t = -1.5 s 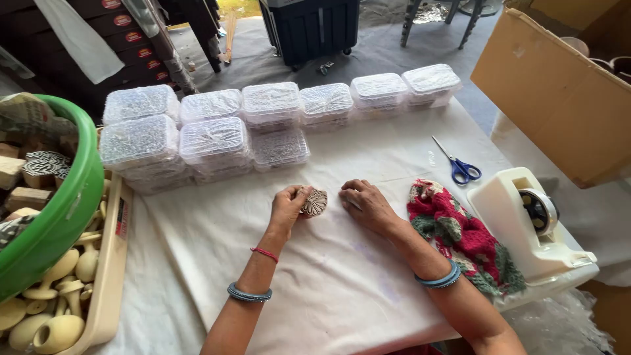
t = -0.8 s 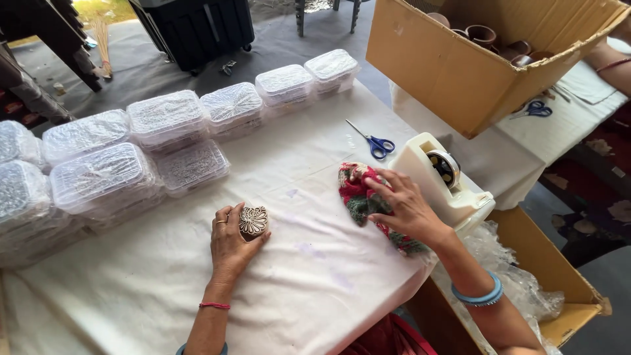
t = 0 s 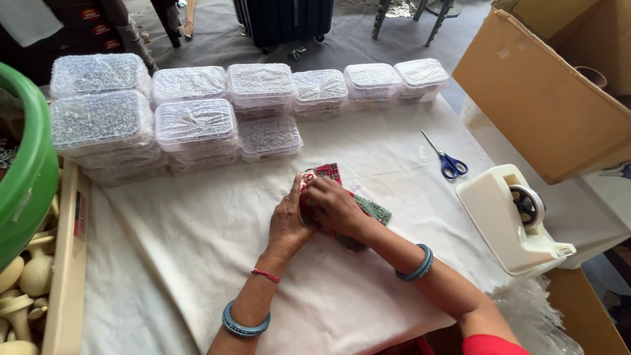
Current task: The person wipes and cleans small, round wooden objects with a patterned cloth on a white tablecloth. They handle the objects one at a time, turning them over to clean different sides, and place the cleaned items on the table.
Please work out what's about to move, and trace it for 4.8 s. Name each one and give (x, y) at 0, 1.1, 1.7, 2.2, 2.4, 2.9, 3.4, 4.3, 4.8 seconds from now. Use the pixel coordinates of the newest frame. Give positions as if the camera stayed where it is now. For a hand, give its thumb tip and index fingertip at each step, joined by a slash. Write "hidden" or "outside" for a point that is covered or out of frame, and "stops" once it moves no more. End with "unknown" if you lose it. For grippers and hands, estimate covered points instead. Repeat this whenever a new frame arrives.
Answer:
red and green patterned cloth: (343, 205) (347, 206) (347, 211) (347, 220) (347, 222) (344, 217) (348, 211) (353, 221) (349, 220)
left hand: (320, 219)/(296, 172) (322, 220)/(295, 172) (308, 209)/(293, 170) (326, 223)/(302, 176) (326, 221)/(301, 175) (321, 223)/(302, 176) (317, 223)/(300, 177) (328, 222)/(301, 175) (322, 225)/(302, 175)
right hand: (309, 213)/(302, 196) (309, 194)/(307, 183) (308, 203)/(304, 190) (327, 195)/(323, 186) (320, 211)/(317, 203) (321, 191)/(320, 181) (312, 193)/(312, 184) (331, 197)/(328, 187) (322, 193)/(322, 185)

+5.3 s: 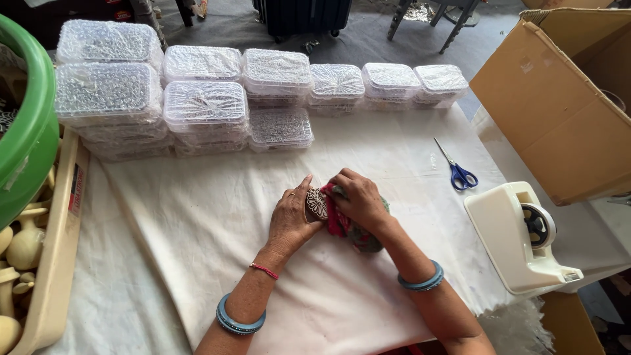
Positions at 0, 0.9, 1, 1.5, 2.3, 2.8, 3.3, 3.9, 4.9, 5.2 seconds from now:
right hand: (331, 198)/(330, 189) (322, 190)/(323, 180) (320, 190)/(320, 180) (336, 207)/(336, 196) (325, 192)/(330, 184) (332, 199)/(334, 191) (345, 193)/(346, 185) (341, 194)/(342, 185) (320, 200)/(320, 189) (321, 218)/(318, 207)

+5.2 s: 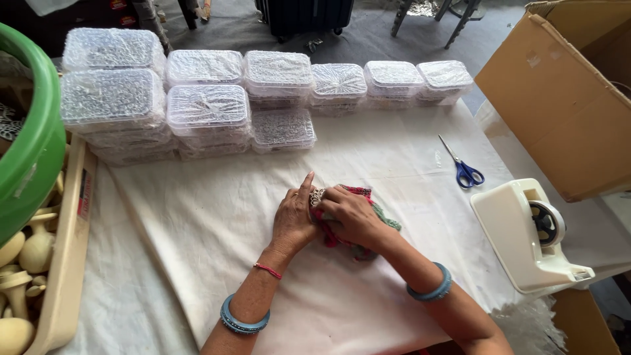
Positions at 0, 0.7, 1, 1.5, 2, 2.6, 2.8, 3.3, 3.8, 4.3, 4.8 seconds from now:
red and green patterned cloth: (357, 222) (352, 224) (355, 223) (358, 236) (351, 223) (349, 223) (357, 224) (357, 233) stops
left hand: (325, 219)/(310, 172) (321, 212)/(311, 173) (321, 222)/(313, 172) (329, 225)/(313, 173) (324, 214)/(313, 175) (317, 213)/(310, 176) (320, 217)/(311, 175) (327, 225)/(311, 175) (328, 225)/(316, 172) (323, 226)/(320, 175) (327, 222)/(326, 177)
right hand: (323, 218)/(321, 207) (320, 196)/(322, 188) (321, 213)/(324, 203) (337, 211)/(337, 201) (323, 194)/(326, 185) (320, 201)/(323, 193) (322, 220)/(321, 207) (337, 207)/(340, 196) stops

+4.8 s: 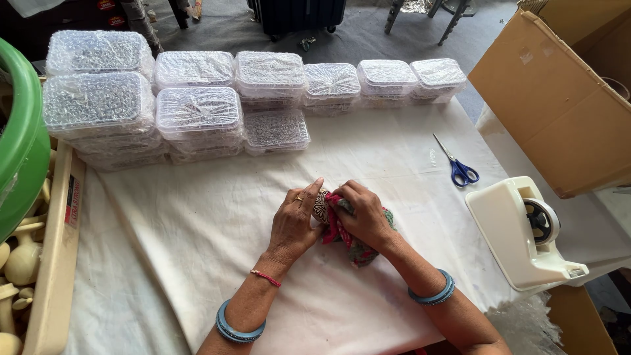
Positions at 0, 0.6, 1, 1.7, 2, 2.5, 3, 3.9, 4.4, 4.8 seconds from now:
round carved wooden stamp block: (320, 206) (321, 196) (320, 197) (317, 196) (317, 197) (311, 197) (309, 195) (314, 196) (308, 198) (311, 202)
red and green patterned cloth: (355, 231) (356, 223) (347, 232) (345, 232) (345, 232) (344, 232) (342, 231) (337, 239) stops
left hand: (323, 223)/(320, 178) (321, 210)/(311, 178) (321, 212)/(310, 179) (321, 212)/(308, 176) (321, 213)/(308, 176) (322, 210)/(303, 178) (322, 207)/(303, 183) (303, 191)/(320, 192) (303, 191)/(324, 195) (293, 188)/(318, 193)
right hand: (337, 205)/(335, 194) (345, 184)/(347, 183) (333, 194)/(333, 193) (329, 197)/(332, 193) (329, 197)/(332, 193) (328, 198)/(331, 193) (331, 195)/(333, 190) (325, 223)/(319, 203) (321, 209)/(326, 193) (316, 234)/(313, 216)

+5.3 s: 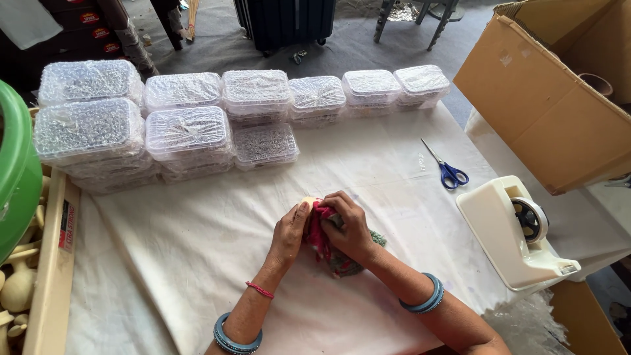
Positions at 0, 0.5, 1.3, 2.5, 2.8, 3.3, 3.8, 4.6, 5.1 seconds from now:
round carved wooden stamp block: (309, 207) (307, 211) (307, 208) (307, 210) (311, 209) (292, 210) (298, 213) (296, 213) (292, 211)
left hand: (303, 202)/(314, 214) (295, 202)/(315, 206) (301, 203)/(313, 214) (295, 202)/(318, 206) (303, 204)/(320, 212) (272, 195)/(302, 196) (295, 202)/(308, 206) (289, 199)/(298, 197) (283, 197)/(293, 196)
right hand: (325, 221)/(323, 204) (314, 247)/(309, 233) (316, 233)/(313, 217) (316, 228)/(315, 212) (318, 228)/(317, 211) (324, 217)/(324, 204) (325, 218)/(322, 200) (319, 218)/(315, 206) (317, 224)/(313, 211)

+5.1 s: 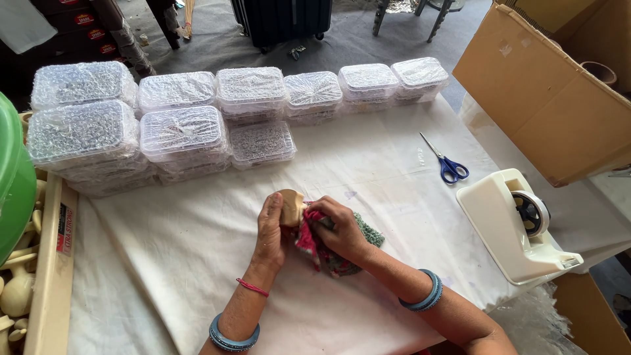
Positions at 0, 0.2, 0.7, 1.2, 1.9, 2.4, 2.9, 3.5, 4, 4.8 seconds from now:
round carved wooden stamp block: (290, 208) (289, 208) (305, 219) (305, 216) (305, 214) (305, 216) (297, 211) (309, 212) (292, 202) (287, 203)
red and green patterned cloth: (333, 245) (331, 244) (341, 246) (340, 246) (341, 243) (341, 244) (335, 246) (344, 227) (334, 209) (334, 228)
left hand: (280, 195)/(290, 193) (273, 194)/(287, 191) (306, 207)/(311, 203) (309, 209)/(307, 198) (306, 206)/(305, 195) (308, 208)/(307, 200) (289, 198)/(295, 193) (314, 212)/(303, 187) (294, 204)/(287, 187) (284, 201)/(281, 192)
right hand: (315, 221)/(310, 207) (312, 230)/(306, 216) (316, 204)/(315, 201) (317, 202)/(316, 198) (322, 198)/(322, 196) (320, 198)/(322, 199) (311, 214)/(313, 208) (339, 179)/(343, 165) (331, 197)/(328, 178) (318, 219)/(311, 203)

